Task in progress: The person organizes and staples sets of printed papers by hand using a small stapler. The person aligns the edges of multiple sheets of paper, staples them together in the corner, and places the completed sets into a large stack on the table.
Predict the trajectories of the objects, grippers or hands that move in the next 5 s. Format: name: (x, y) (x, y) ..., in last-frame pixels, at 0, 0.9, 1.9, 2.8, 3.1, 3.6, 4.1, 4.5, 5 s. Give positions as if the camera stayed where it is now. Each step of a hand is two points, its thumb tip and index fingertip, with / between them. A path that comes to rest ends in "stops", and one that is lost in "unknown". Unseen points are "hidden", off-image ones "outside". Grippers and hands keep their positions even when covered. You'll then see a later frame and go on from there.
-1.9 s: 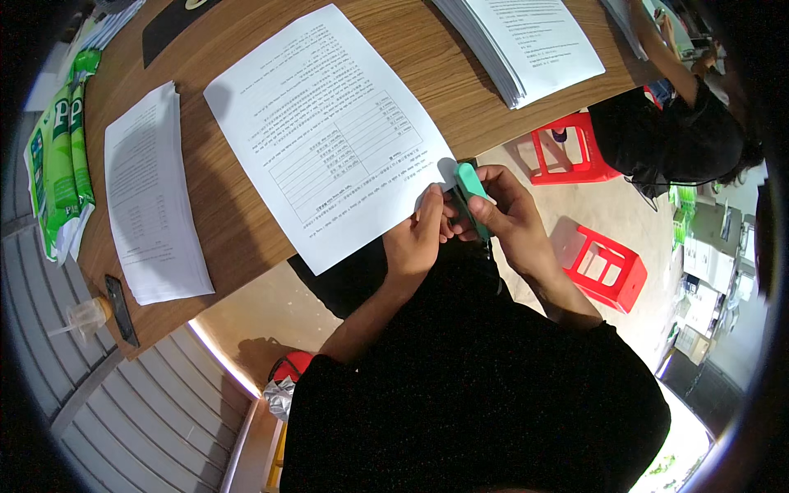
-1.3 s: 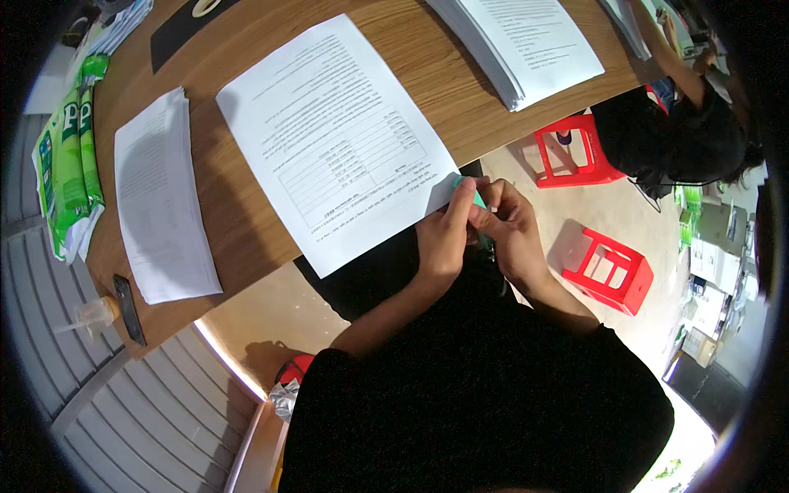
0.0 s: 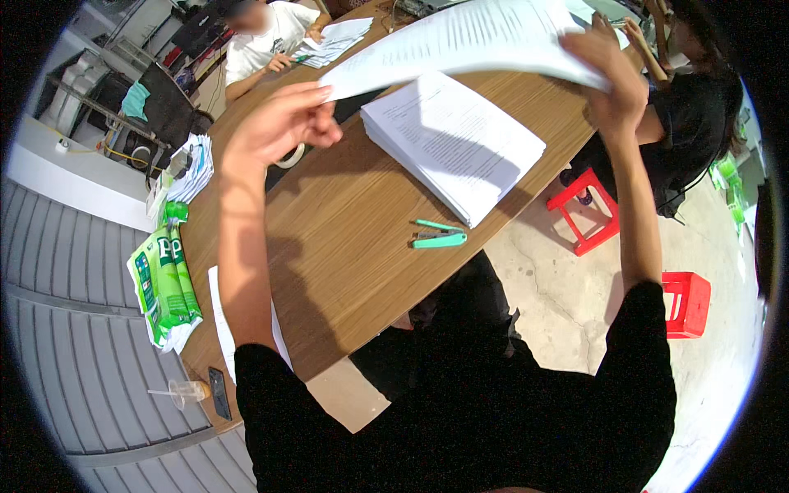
set of printed white sheets: (469, 43) (462, 141) stops
set of printed white sheets: (224, 323) (224, 323) (225, 355) (213, 352) (214, 331) (207, 335) (183, 290) (252, 312) (251, 265)
left hand: (324, 86)/(326, 107) (379, 103)/(375, 104) (278, 389)/(273, 387) (272, 355)/(267, 351) (272, 369)/(254, 368) (257, 359)/(246, 354) (250, 352)/(211, 353) (271, 303)/(264, 284) (283, 285)/(265, 270)
right hand: (569, 63)/(566, 43) (505, 209)/(491, 194) (287, 355)/(266, 338) (284, 345)/(263, 335) (259, 315)/(264, 311) (269, 332)/(256, 326) (216, 244)/(219, 244) (300, 239)/(297, 222) (327, 228)/(324, 205)

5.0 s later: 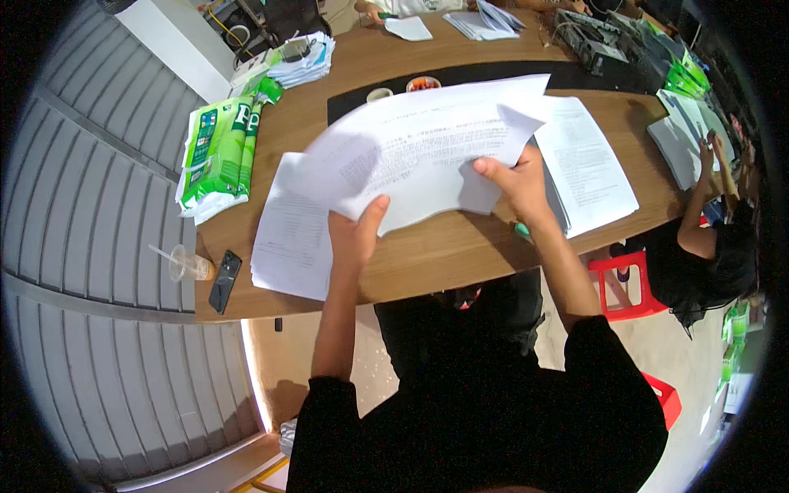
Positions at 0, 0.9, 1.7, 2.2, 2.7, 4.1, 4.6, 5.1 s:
mint green stapler: (523, 230) (523, 230) (523, 230) (523, 230) (533, 231) (534, 251) stops
set of printed white sheets: (419, 154) (438, 176) (460, 159) (435, 232) (438, 241) (449, 237) (414, 259) (425, 200)
left hand: (386, 200)/(371, 177) (404, 216)/(393, 197) (392, 182)/(382, 172) (463, 297)/(479, 303) (464, 307)/(470, 310) (464, 297)/(468, 295) (391, 320)/(394, 323) (366, 273)/(359, 266)
right hand: (473, 167)/(471, 148) (535, 141)/(499, 120) (545, 113)/(529, 104) (479, 305)/(471, 291) (536, 248)/(543, 224) (491, 317)/(492, 326) (448, 199)/(453, 184) (508, 158)/(501, 145)

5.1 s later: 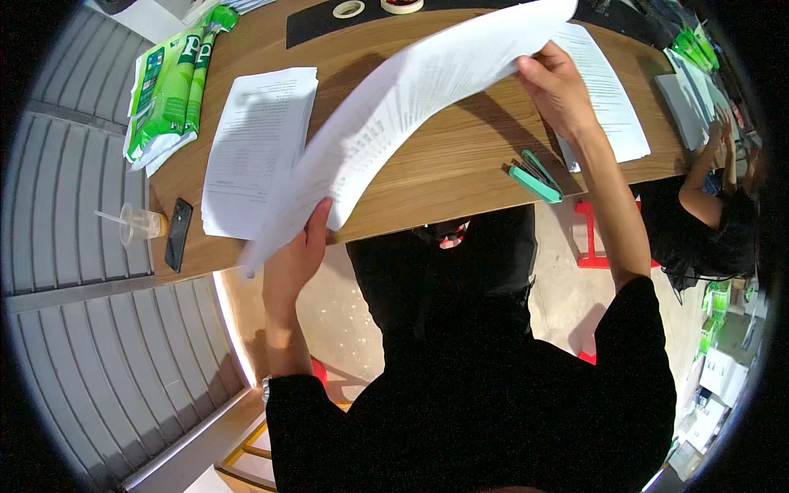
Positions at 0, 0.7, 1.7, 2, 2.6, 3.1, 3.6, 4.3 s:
set of printed white sheets: (401, 111) (380, 97) (414, 34) (413, 6) (365, 56) (379, 52) (411, 64) (428, 70)
left hand: (328, 208)/(320, 199) (350, 185)/(349, 190) (360, 148)/(352, 131) (342, 160)/(318, 115) (345, 112)/(334, 87) (339, 100)/(335, 73) (350, 110)/(346, 80) (377, 117)/(381, 105)
right hand: (509, 64)/(500, 50) (491, 60)/(485, 55) outside outside (509, 127)/(512, 105) (496, 74)/(473, 18) (505, 75)/(512, 58) (482, 96)/(478, 83)

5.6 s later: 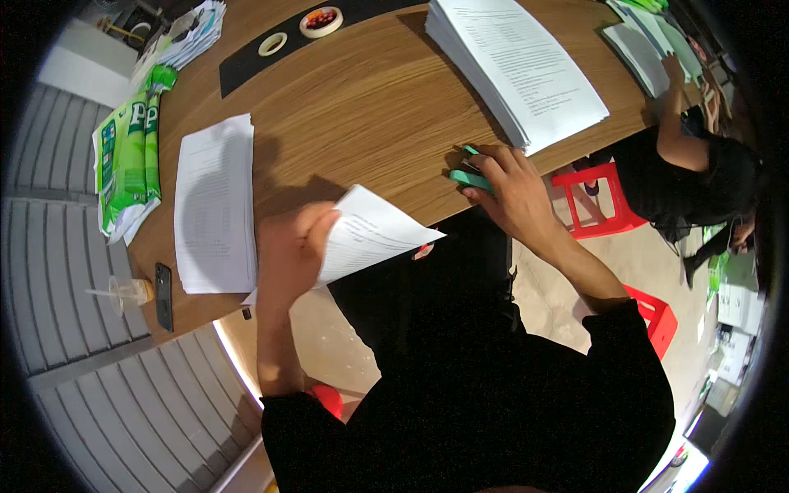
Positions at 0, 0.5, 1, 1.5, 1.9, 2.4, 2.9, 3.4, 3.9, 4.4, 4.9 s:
mint green stapler: (475, 176) (432, 219) (425, 223) (429, 143) (430, 137) (432, 130) stops
set of printed white sheets: (364, 237) (395, 255) (392, 254) (385, 252) (421, 156) (519, 68) (514, 58) stops
left hand: (328, 210)/(327, 204) (379, 232)/(377, 227) (379, 239)/(379, 232) (370, 227)/(369, 225) (329, 106)/(340, 112) (439, 3)/(439, 9) (419, 17)/(411, 32) (313, 290)/(311, 293) (242, 271)/(220, 260) (228, 260)/(224, 254) (200, 279)/(194, 275)
right hand: (478, 187)/(482, 159) (449, 235)/(430, 203) (444, 232)/(420, 205) (434, 171)/(418, 135) (496, 212)/(494, 175) (567, 59)/(567, 46) (571, 51)/(573, 37) (235, 268)/(211, 251) (224, 236)/(218, 219) (244, 248)/(217, 229) (216, 218)/(215, 213)

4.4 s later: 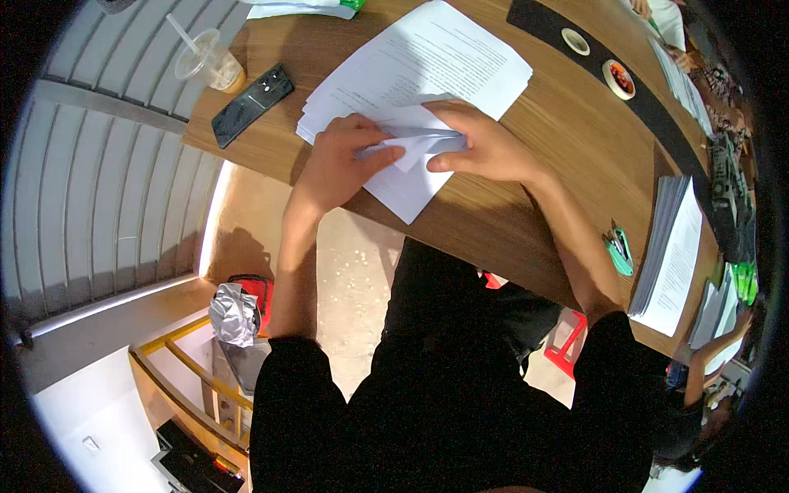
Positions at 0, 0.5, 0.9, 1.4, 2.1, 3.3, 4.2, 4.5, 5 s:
set of printed white sheets: (415, 96) (419, 77) (424, 78) (422, 78) (565, 37) (591, 144) (578, 114) (579, 130) (586, 136)
left hand: (400, 155)/(395, 143) (357, 143)/(351, 129) (375, 134)/(366, 119) (369, 132)/(362, 119) (487, 83)/(440, 8) (567, 168)/(558, 122) (579, 158)/(564, 130) (550, 166)/(536, 134) (554, 186)/(541, 143)
right hand: (433, 167)/(417, 117) (428, 108)/(422, 99) (422, 131)/(412, 108) (424, 130)/(413, 105) (689, 131)/(666, 103) (622, 215)/(617, 195) (633, 220)/(632, 200) (622, 215)/(618, 201) (610, 221)/(606, 205)

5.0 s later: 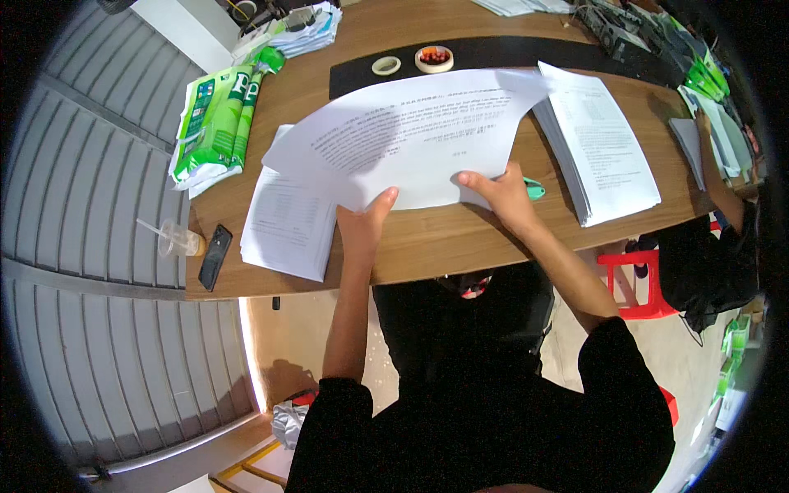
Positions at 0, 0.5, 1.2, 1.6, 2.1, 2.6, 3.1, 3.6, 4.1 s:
mint green stapler: (533, 189) (533, 189) hidden hidden (517, 204) (521, 313) (516, 304) (515, 303) (552, 278)
set of printed white sheets: (413, 138) (406, 133) (438, 234) (443, 247) (417, 224) (449, 216) (446, 220) (443, 224) (442, 217)
left hand: (392, 197)/(370, 177) (402, 212)/(387, 188) (370, 292)/(405, 268) (431, 320)/(454, 327) (441, 298)/(451, 301) (486, 275)/(491, 277) (490, 275)/(496, 280) (491, 278)/(497, 286) (482, 272)/(485, 269)
right hand: (461, 180)/(460, 171) (458, 187)/(459, 173) (499, 187)/(489, 172) (493, 186)/(481, 177) (513, 216)/(521, 182) (528, 295)/(513, 289) (520, 287)/(509, 284) (518, 285)/(506, 284) (548, 273)/(548, 257)

